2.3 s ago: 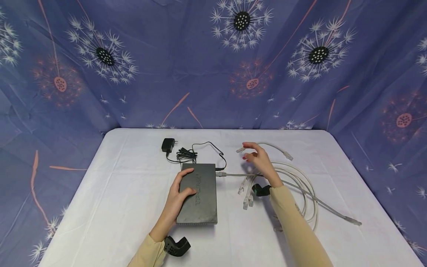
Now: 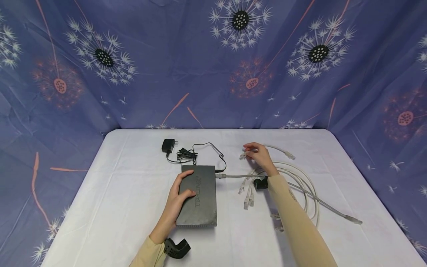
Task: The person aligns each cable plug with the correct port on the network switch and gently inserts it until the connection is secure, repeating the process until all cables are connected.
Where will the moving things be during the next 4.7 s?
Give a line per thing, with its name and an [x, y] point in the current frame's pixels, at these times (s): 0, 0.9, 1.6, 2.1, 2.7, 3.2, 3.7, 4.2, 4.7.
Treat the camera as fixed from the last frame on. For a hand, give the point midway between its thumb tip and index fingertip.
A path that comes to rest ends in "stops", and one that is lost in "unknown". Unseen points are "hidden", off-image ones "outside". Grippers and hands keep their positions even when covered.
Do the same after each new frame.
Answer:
short white ethernet cable: [268, 146] [271, 148] [270, 144] [268, 144] [271, 139] [277, 140] [281, 157] [277, 163] [271, 166]
right hand: [250, 149] [251, 154] [252, 154] [250, 156] [251, 154] [247, 156] [244, 162] [242, 169] [237, 172]

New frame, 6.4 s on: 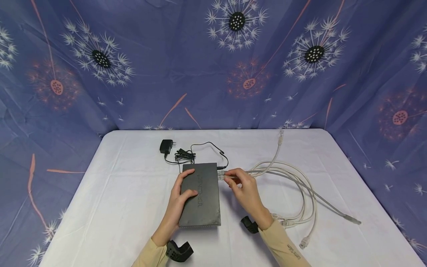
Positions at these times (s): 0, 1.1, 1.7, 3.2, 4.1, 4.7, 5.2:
dark gray network switch: [200, 194] [199, 195] [198, 192] [201, 188] [199, 186] [198, 184] [195, 183]
short white ethernet cable: [267, 169] [267, 171] [265, 168] [261, 166] [258, 165] [251, 163] [251, 163]
left hand: [198, 181] [199, 181] [197, 179] [200, 175] [197, 174] [196, 173] [193, 172]
right hand: [228, 178] [229, 180] [229, 177] [229, 173] [227, 172] [231, 171] [242, 173]

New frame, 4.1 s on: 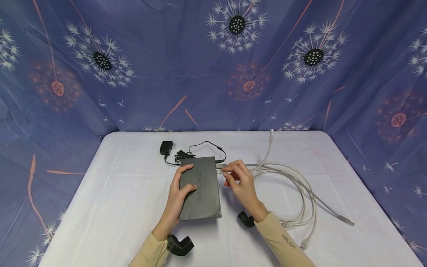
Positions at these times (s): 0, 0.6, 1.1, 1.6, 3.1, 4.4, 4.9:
right hand: [227, 173] [232, 173] [242, 174] [251, 176] [252, 178] [252, 183] [252, 194]

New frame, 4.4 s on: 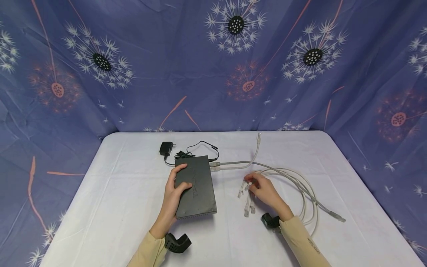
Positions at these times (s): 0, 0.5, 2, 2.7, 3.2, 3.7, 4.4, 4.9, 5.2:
dark gray network switch: hidden [195, 186] [195, 188] [196, 188] [197, 189] [199, 190] [201, 191] stops
long white ethernet cable: [301, 178] [301, 182] [301, 184] [301, 185] [303, 188] [303, 192] [301, 192] stops
right hand: [252, 184] [252, 195] [248, 189] [247, 183] [244, 181] [243, 181] [237, 179] [231, 179] [230, 179]

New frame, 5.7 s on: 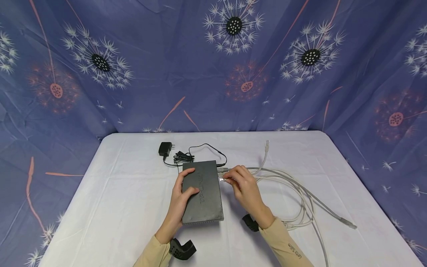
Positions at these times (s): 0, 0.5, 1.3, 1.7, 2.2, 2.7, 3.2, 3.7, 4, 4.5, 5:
long white ethernet cable: [297, 192] [296, 192] [295, 195] [292, 198] stops

